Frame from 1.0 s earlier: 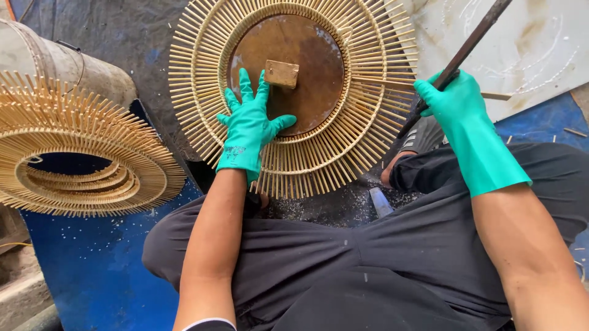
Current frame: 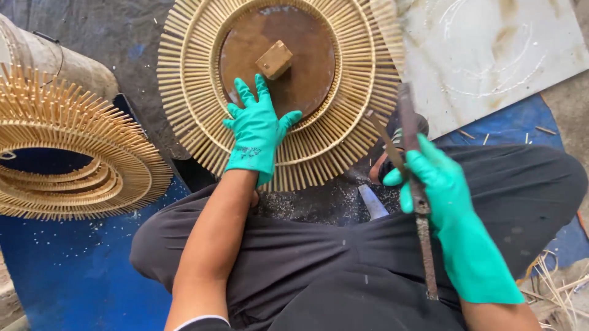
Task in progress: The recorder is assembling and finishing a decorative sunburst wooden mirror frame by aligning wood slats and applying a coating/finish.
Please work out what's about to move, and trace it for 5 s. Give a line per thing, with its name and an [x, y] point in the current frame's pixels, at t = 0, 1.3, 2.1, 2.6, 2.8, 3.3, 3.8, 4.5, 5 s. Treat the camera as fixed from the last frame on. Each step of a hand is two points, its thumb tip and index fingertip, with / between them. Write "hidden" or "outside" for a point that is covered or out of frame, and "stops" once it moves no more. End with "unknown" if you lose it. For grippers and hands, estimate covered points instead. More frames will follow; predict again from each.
sunburst slat frame with brown center disc and block: [279, 66] [283, 92] [281, 79] [282, 75] [284, 78] [284, 82] stops
long dark metal blade tool: [417, 188] [512, 50] [428, 74] [441, 65] [425, 69] [425, 70] [423, 73] [430, 70] [419, 76]
thin flat wooden stick: [398, 161] [456, 85] [424, 90] [435, 79] [422, 84] [426, 90] [418, 90] [426, 85] [421, 94]
left hand: [300, 121]/[260, 76] [276, 128]/[246, 90] [280, 130]/[243, 75] [278, 116]/[249, 76] [288, 122]/[244, 76] [281, 124]/[241, 76] [286, 124]/[247, 76] [278, 122]/[251, 77] [282, 126]/[247, 78]
right hand: [414, 150]/[407, 133] [451, 86]/[483, 50] [407, 90]/[419, 82] [420, 75]/[430, 77] [406, 85]/[414, 85] [410, 90]/[419, 90] [406, 87]/[413, 88] [412, 83]/[420, 85] [403, 93]/[409, 91]

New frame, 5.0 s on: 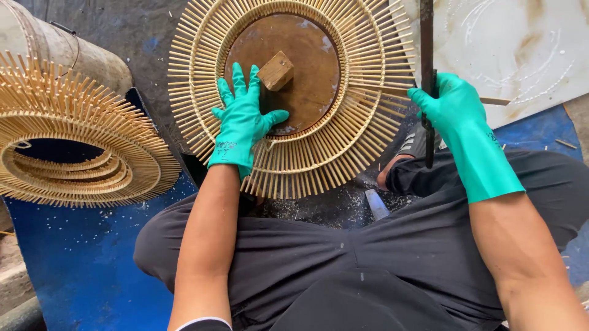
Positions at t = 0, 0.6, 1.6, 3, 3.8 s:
sunburst slat frame with brown center disc and block: [288, 75] [279, 73] [287, 69] [284, 71] [280, 67]
long dark metal blade tool: [428, 75] [440, 128] [497, 79] [429, 88] [470, 104]
thin flat wooden stick: [429, 94] [395, 119] hidden [419, 106] [406, 108]
right hand: [411, 92]/[418, 90] [419, 114]/[413, 109] [448, 76]/[450, 78] [402, 97]/[413, 105] [406, 96]/[407, 93]

